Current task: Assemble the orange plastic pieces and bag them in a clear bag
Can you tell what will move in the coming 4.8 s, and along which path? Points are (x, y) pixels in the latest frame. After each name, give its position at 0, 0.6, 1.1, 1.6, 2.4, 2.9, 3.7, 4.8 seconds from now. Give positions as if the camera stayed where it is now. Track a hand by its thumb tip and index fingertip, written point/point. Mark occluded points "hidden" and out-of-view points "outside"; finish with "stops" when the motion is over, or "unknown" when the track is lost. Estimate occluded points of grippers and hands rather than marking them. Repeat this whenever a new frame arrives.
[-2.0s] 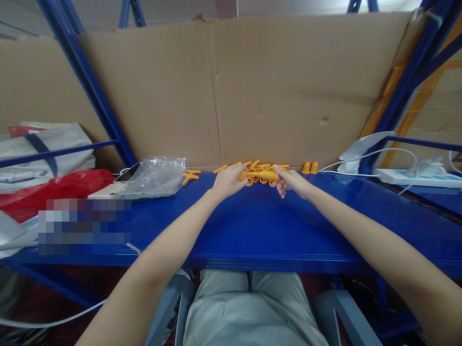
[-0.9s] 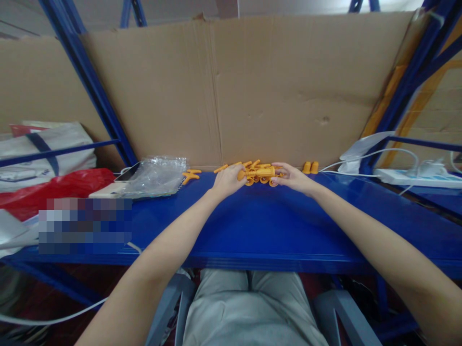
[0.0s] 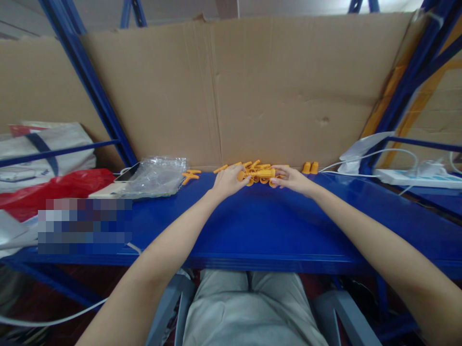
left hand: (248, 177)/(244, 172) (249, 176)/(245, 172) (250, 176)/(247, 173) (249, 176)/(245, 172) (251, 177)/(247, 171) (250, 176)/(247, 173) (250, 177)/(247, 172) (200, 182)/(196, 177)
right hand: (267, 178)/(268, 172) (268, 177)/(272, 172) (270, 172)/(275, 176) (270, 180)/(272, 170) (270, 169)/(276, 179) (269, 177)/(271, 175) (267, 173)/(271, 176) (272, 168)/(279, 171)

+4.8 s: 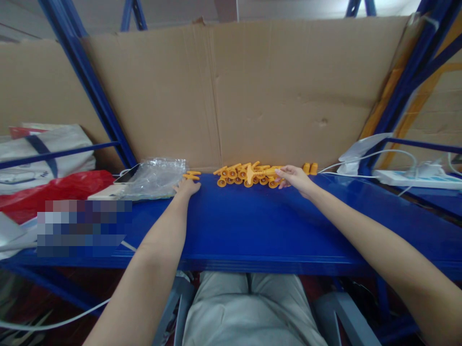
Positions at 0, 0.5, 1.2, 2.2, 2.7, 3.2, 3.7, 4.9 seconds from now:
orange plastic corkscrew: (261, 174) (261, 174) (263, 170) (260, 165) (259, 166) (255, 166) stops
orange T-shaped corkscrew handle: (193, 174) (192, 173) (204, 176) (207, 174) stops
left hand: (199, 183)/(195, 178) (198, 183)/(196, 181) (206, 181)/(206, 180) (206, 174)/(206, 176) (207, 175)/(207, 177) stops
right hand: (271, 169)/(278, 172) (271, 169)/(278, 172) (275, 167)/(280, 169) (260, 168)/(259, 161) (263, 160)/(263, 156) (306, 171)/(306, 162) (307, 169)/(309, 164) (304, 169)/(302, 165)

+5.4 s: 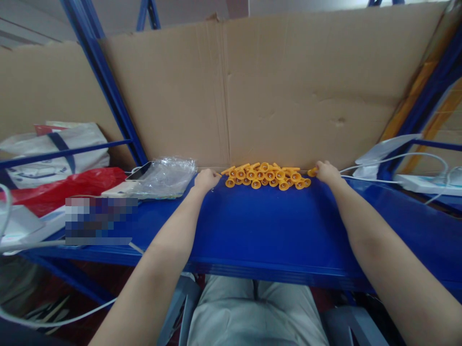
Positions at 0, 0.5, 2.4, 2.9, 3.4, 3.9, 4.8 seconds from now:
orange T-shaped corkscrew handle: (216, 175) (216, 175) (215, 163) (216, 159) (224, 163) (240, 176) (246, 178)
orange plastic sleeve: hidden (325, 177) hidden (327, 170) (312, 175) (292, 178) (286, 178)
orange plastic sleeve: (313, 172) (316, 175) (321, 179) stops
left hand: (217, 176)/(217, 178) (216, 176)/(216, 178) (214, 167)/(217, 163) (216, 162)/(216, 159) (222, 165)/(222, 161) (241, 177)/(241, 173) (247, 180)/(246, 176)

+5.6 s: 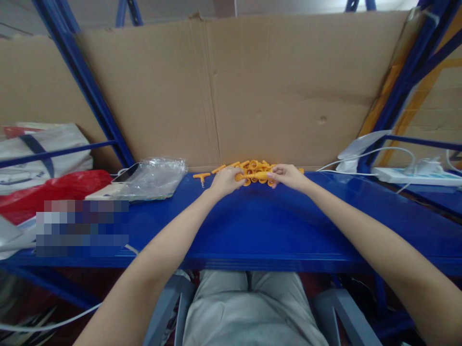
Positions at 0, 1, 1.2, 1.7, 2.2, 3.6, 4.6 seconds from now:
orange T-shaped corkscrew handle: (244, 176) (243, 174) (243, 174) (243, 175) (243, 175) (244, 174) (242, 159)
orange plastic sleeve: (264, 175) (264, 172) (265, 172) (264, 173) (263, 173) (263, 171) (247, 164)
left hand: (243, 179)/(243, 177) (246, 177)/(243, 173) (245, 177)/(243, 173) (245, 177)/(242, 174) (245, 177)/(242, 175) (247, 175)/(244, 170) (208, 188)/(209, 184)
right hand: (263, 175)/(269, 175) (266, 167)/(268, 175) (264, 178)/(264, 170) (265, 179)/(264, 172) (265, 171)/(271, 177) (266, 172)/(267, 169) (250, 160)/(245, 159)

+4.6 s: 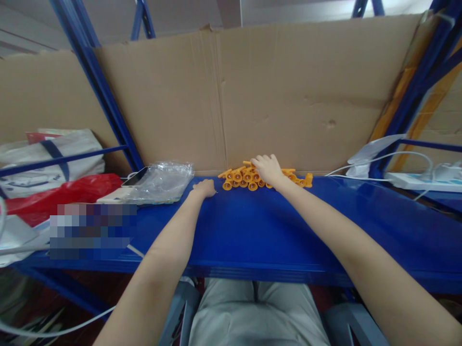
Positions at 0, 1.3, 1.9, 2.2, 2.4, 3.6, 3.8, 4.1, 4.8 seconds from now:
orange T-shaped corkscrew handle: hidden (217, 194) (236, 179) (237, 177) (241, 177) (252, 181) stops
orange plastic sleeve: (308, 180) (308, 180) (311, 180) (311, 178) (307, 170) (276, 181) (275, 181) stops
left hand: (214, 192)/(215, 188) (210, 194)/(213, 191) (230, 185)/(233, 180) (234, 179)/(235, 175) (240, 178)/(238, 173) (251, 184)/(250, 176) stops
right hand: (257, 164)/(252, 164) (306, 183)/(306, 173) (304, 185)/(308, 182) (308, 183)/(311, 179) (306, 174)/(306, 169) (275, 184)/(267, 175) (274, 187)/(269, 175) (274, 184)/(276, 177) (274, 176)/(278, 180)

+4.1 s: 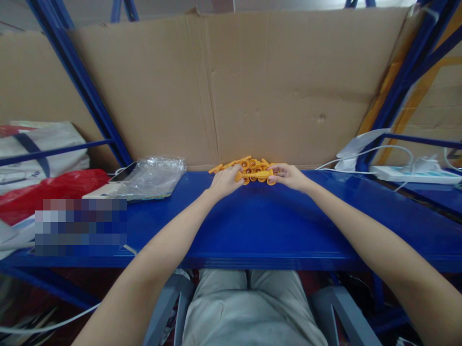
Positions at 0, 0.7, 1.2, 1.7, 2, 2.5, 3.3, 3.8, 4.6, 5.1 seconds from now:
orange T-shaped corkscrew handle: (243, 175) (242, 174) (243, 173) (243, 173) (243, 173) (243, 173) (243, 173) (244, 173) (272, 139) (272, 158)
orange plastic sleeve: (264, 174) (263, 172) (262, 171) (263, 171) (261, 171) (262, 171) (264, 171) (261, 173) (284, 142) (277, 162)
left hand: (241, 178)/(240, 171) (241, 177)/(240, 170) (244, 176)/(241, 170) (244, 177)/(240, 170) (244, 176)/(240, 170) (246, 175)/(240, 170) (246, 174)/(240, 169) (248, 176)/(243, 168) (218, 170)/(216, 161) (212, 171)/(209, 163)
right hand: (266, 178)/(267, 172) (265, 170)/(269, 174) (268, 167)/(267, 175) (267, 170)/(266, 174) (265, 168)/(266, 175) (265, 170)/(268, 173) (264, 175)/(264, 166) (266, 166)/(268, 177) (275, 146)/(281, 139) (277, 166)/(276, 160)

